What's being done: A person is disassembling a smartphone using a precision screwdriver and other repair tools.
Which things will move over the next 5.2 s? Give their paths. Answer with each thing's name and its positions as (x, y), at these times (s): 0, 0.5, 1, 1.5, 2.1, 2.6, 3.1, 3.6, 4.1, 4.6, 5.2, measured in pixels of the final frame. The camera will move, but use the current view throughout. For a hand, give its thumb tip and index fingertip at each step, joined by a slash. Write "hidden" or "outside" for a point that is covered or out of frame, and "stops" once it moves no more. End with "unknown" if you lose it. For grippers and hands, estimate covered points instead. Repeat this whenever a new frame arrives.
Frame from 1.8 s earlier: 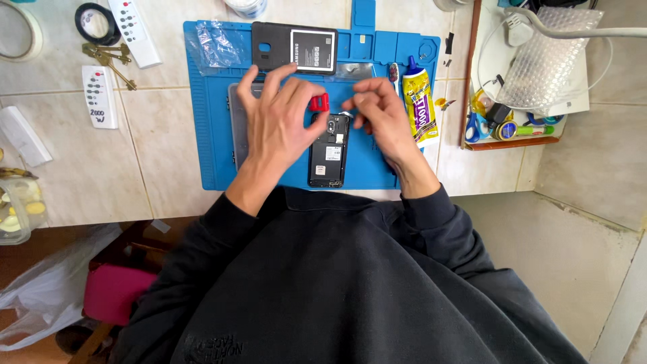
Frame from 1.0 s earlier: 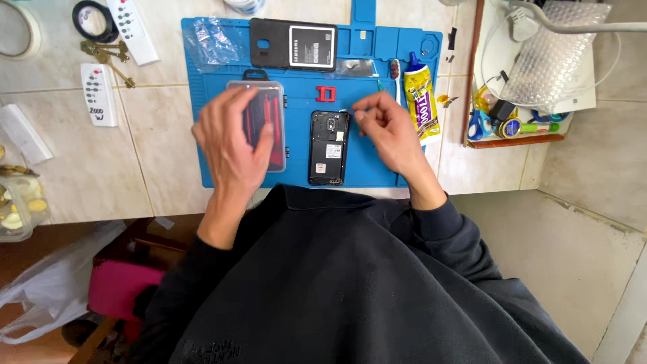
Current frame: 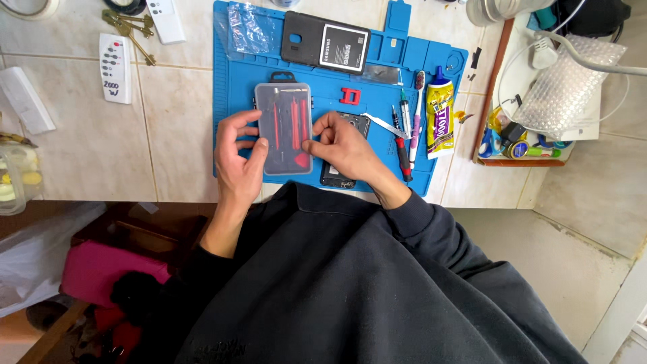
clear-lidded plastic tool case: (284, 127) (287, 130) (278, 131) (286, 131) (288, 125) (290, 129) (287, 134) (275, 127) (296, 131) (282, 143) (261, 126)
left hand: (262, 139)/(256, 113) (267, 140)/(263, 113) (190, 126)/(212, 102) (287, 145)/(269, 106) (317, 157)/(285, 97) (280, 155)/(268, 94) (273, 131)/(268, 98) (274, 127)/(244, 96) (305, 156)/(293, 110) (288, 150)/(255, 103) (264, 131)/(225, 87)
right hand: (307, 145)/(315, 135) (308, 150)/(318, 136) (296, 184)/(281, 161) (321, 158)/(312, 133) (317, 159)/(319, 127) (316, 136)/(314, 113) (307, 142)/(316, 118) (302, 158)/(305, 119) (302, 145)/(302, 126) (298, 144)/(295, 134) (393, 165)/(406, 168)

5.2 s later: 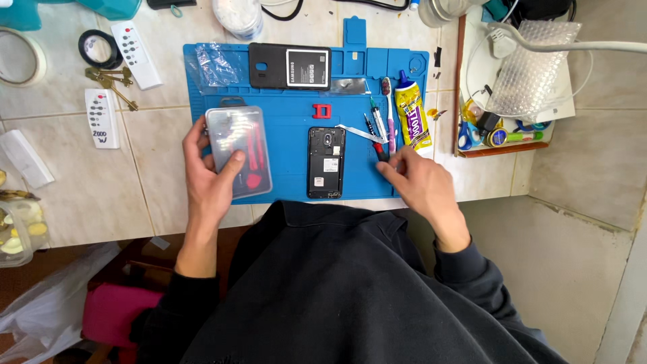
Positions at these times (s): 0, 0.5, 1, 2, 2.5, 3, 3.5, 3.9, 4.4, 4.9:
clear-lidded plastic tool case: (239, 151) (254, 150) (254, 146) stops
red and black precision screwdriver: (377, 146) (382, 154) (417, 154) (366, 126) (359, 127) (360, 127) (360, 127) (361, 128) (358, 128) (349, 131)
left hand: (243, 155)/(201, 120) (252, 154)/(216, 120) (263, 147)/(244, 116) (313, 153)/(312, 127) stops
right hand: (373, 169)/(387, 170) (387, 179)/(402, 181) (421, 154)/(436, 152) (363, 123)/(375, 119) (355, 123)/(369, 121) (356, 123)/(369, 122) (356, 122)/(368, 120) (358, 122)/(371, 121) (352, 125)/(365, 123) (327, 134)/(347, 137)

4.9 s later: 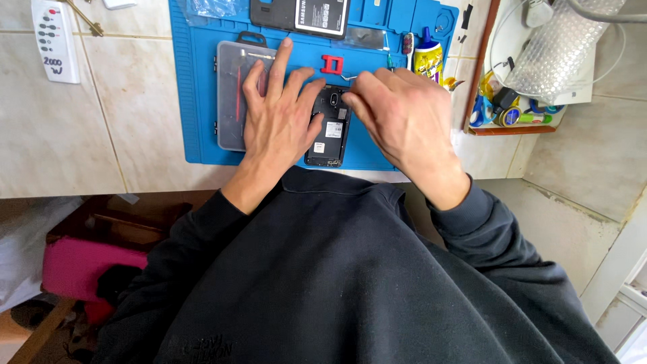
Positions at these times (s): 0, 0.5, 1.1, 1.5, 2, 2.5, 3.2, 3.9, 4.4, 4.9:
right hand: (346, 91)/(368, 97) (355, 84)/(369, 84) (344, 103)/(370, 85) (346, 104)/(371, 84) (359, 100)/(364, 82) (363, 112)/(367, 78) (361, 83)/(380, 84) (356, 97)/(374, 84) (365, 109)/(376, 86) (370, 113)/(376, 83)

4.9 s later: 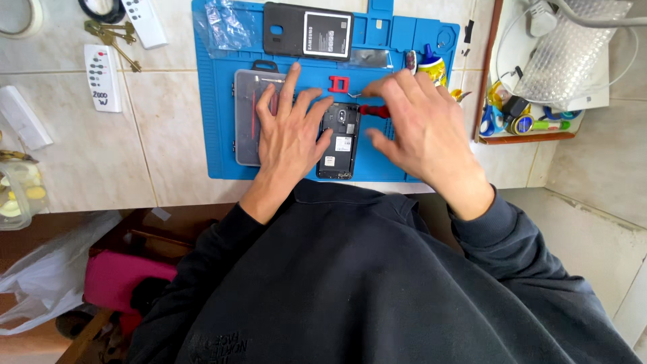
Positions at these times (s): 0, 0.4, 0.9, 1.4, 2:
right hand: (373, 125)/(377, 97) (379, 122)/(385, 104) (376, 125)/(386, 102) (381, 127)/(394, 105) (393, 121)/(400, 108)

